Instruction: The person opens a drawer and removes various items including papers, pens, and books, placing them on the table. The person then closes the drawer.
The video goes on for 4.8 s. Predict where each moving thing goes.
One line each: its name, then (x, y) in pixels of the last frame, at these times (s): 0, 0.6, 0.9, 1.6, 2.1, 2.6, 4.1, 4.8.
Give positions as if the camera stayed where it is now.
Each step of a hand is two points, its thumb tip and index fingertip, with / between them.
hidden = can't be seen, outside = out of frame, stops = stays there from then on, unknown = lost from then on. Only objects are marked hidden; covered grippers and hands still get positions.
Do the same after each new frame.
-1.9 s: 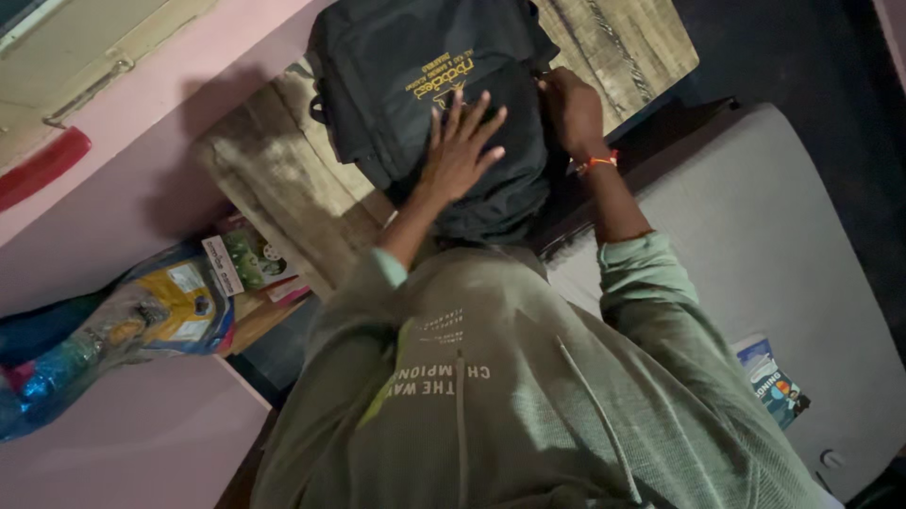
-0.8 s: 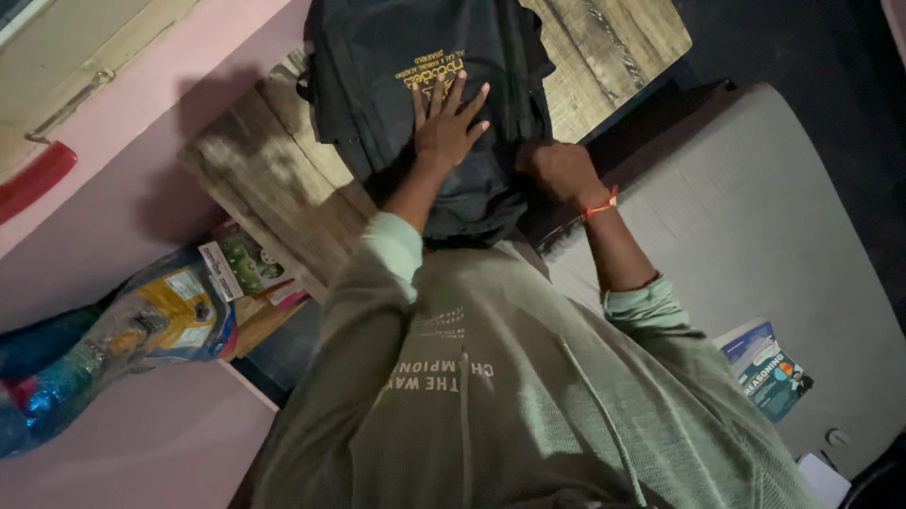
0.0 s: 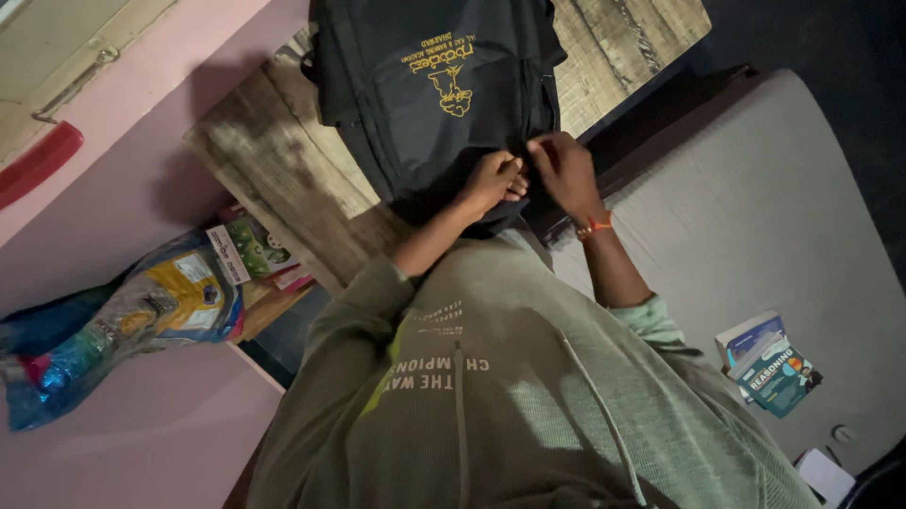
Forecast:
left hand: (519, 163)/(520, 172) (465, 190)/(461, 193) (430, 182)/(421, 185) (396, 163)/(382, 166) (365, 113)/(354, 117) (357, 110)/(347, 117) (474, 198)/(462, 176) (430, 88)/(421, 98)
right hand: (531, 144)/(536, 143) (543, 112)/(551, 122) (529, 117)/(545, 105) (473, 193)/(477, 183) (469, 188)/(474, 179) (454, 164)/(463, 153) (549, 128)/(544, 108) (565, 118)/(560, 106)

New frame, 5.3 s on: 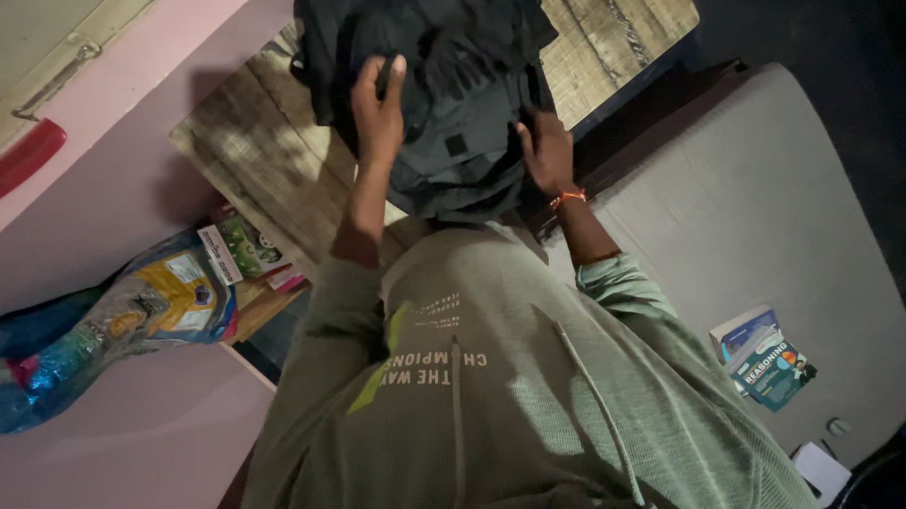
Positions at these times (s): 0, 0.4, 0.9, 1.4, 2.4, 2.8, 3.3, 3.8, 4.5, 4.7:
black backpack with yellow logo: (430, 88) (428, 86) (432, 86) (414, 103) (386, 107) (389, 105) (361, 125) (320, 137) (310, 143) (301, 141)
left hand: (400, 64)/(398, 79) (438, 184)/(426, 175) (380, 131)/(329, 104) (391, 191)/(378, 184) (449, 194)/(470, 217) (473, 179)/(450, 124) (476, 183)/(452, 130) (422, 172)/(401, 127) (437, 145)/(403, 98) (430, 144)/(396, 96)
right hand: (522, 126)/(531, 110) (555, 116)/(552, 109) (536, 151)/(553, 122) (541, 124)/(542, 95) (502, 58)/(501, 31) (501, 124)/(535, 76) (476, 100)/(478, 49) (503, 154)/(492, 136) (495, 155)/(485, 150) (497, 152)/(487, 144)

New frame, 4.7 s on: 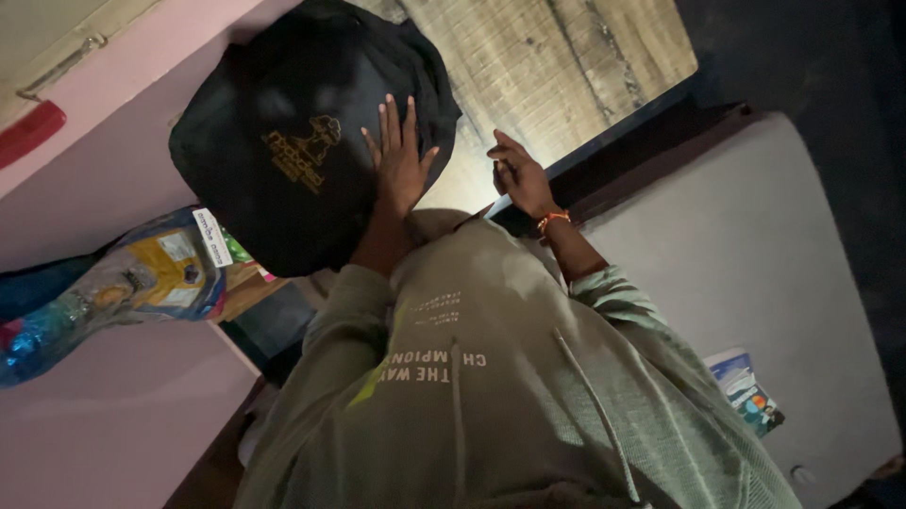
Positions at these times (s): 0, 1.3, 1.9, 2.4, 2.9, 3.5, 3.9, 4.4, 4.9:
black backpack with yellow logo: (311, 133) (286, 142) (278, 146) (269, 151) (266, 154) (271, 154) (263, 158) (271, 158) (271, 158)
left hand: (438, 150)/(410, 100) (403, 143)/(377, 103) (350, 137)/(343, 131) (367, 109)/(347, 96) (369, 109)/(366, 107) (363, 100)/(341, 93) (432, 136)/(420, 112) (466, 201)/(468, 146) (465, 184)/(461, 144)
right hand: (502, 165)/(493, 157) (477, 186)/(467, 169) (476, 187)/(461, 175) (473, 188)/(457, 176) (473, 189)/(459, 179) (470, 191)/(456, 181) (473, 193)/(464, 186) (491, 191)/(489, 186) (486, 194)/(484, 181)

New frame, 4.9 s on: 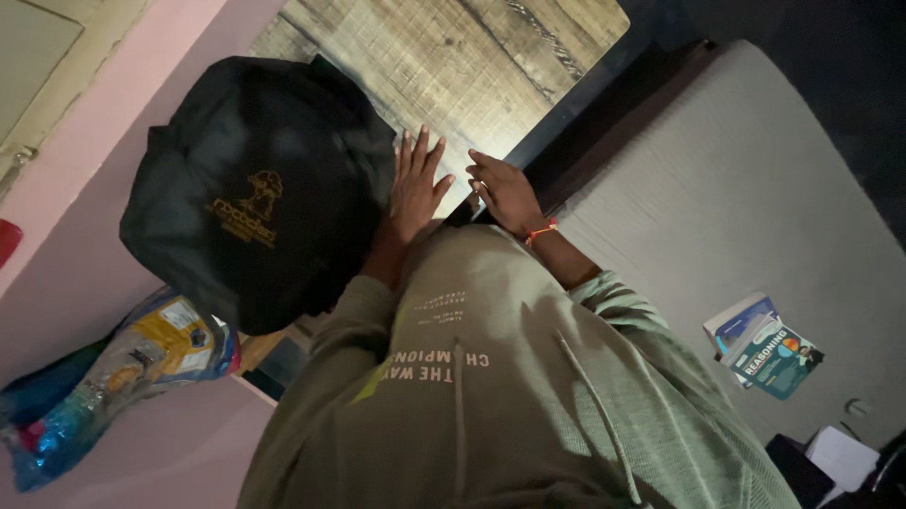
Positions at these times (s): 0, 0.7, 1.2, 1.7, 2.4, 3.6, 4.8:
black backpack with yellow logo: (258, 189) (262, 182) (291, 167) (298, 164) (287, 177) (242, 184) (215, 206)
left hand: (453, 178)/(442, 139) (305, 172)/(278, 151) (305, 197)/(275, 173) (305, 199)/(265, 180) (246, 168)/(210, 139) (369, 233)/(317, 170) (404, 192)/(381, 159)
right hand: (475, 185)/(470, 172) (448, 166)/(430, 137) (322, 217)/(300, 183) (287, 174)/(269, 131) (315, 180)/(295, 146) (461, 170)/(462, 135) (448, 187)/(445, 149)

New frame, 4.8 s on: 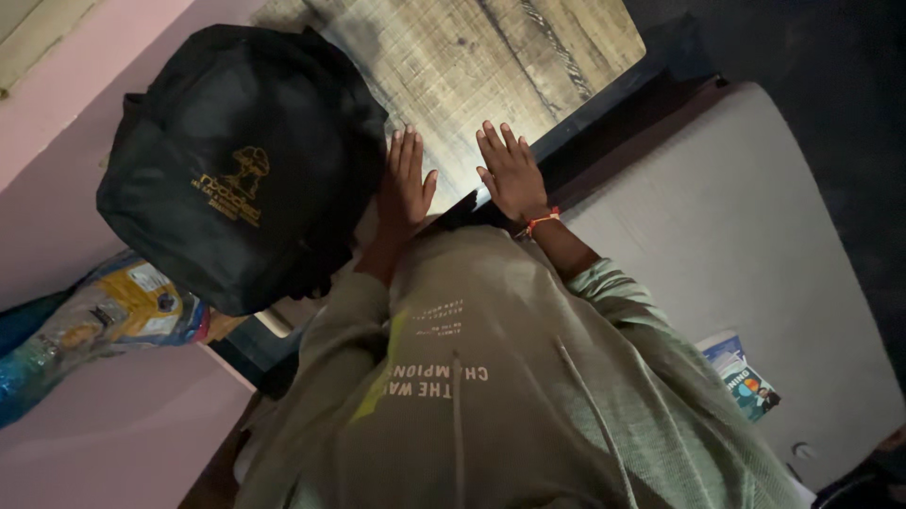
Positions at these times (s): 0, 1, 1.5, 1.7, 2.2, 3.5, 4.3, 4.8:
wooden drawer: hidden hidden hidden hidden hidden (571, 138) (583, 158) (582, 163)
left hand: (435, 172)/(416, 135) (436, 175)/(431, 141) (446, 181)/(436, 142) (446, 181)/(434, 142) (446, 182)/(434, 144) (445, 181)/(433, 141) (442, 175)/(430, 137) (438, 174)/(425, 137)
right hand: (479, 170)/(480, 132) (498, 161)/(506, 125) (505, 171)/(514, 153) (512, 168)/(522, 149) (520, 167)/(529, 147) (547, 172)/(557, 154) (563, 194)/(566, 190) (559, 180)/(563, 161)

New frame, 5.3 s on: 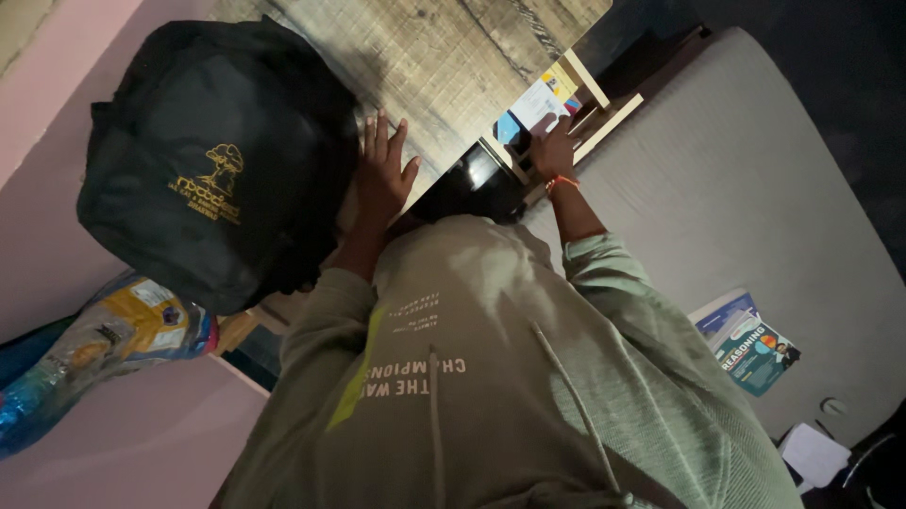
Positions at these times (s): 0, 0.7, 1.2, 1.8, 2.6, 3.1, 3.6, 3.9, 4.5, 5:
white printed paper: (538, 107) (539, 115) (541, 116) (539, 118) (605, 97) (422, 27) (375, 33) stops
small yellow box: (559, 82) (559, 82) (559, 82) (559, 82) (559, 82) (559, 82) (559, 82) (559, 82) (559, 82) (521, 112)
right hand: (536, 135)/(558, 115) (535, 153)/(562, 137) (542, 159)/(567, 146) (546, 138)/(582, 128) (618, 122)/(631, 106) (476, 78)/(484, 70) (517, 143)/(517, 135) (543, 137)/(541, 124) (542, 123)/(537, 131) (553, 121)/(547, 124)

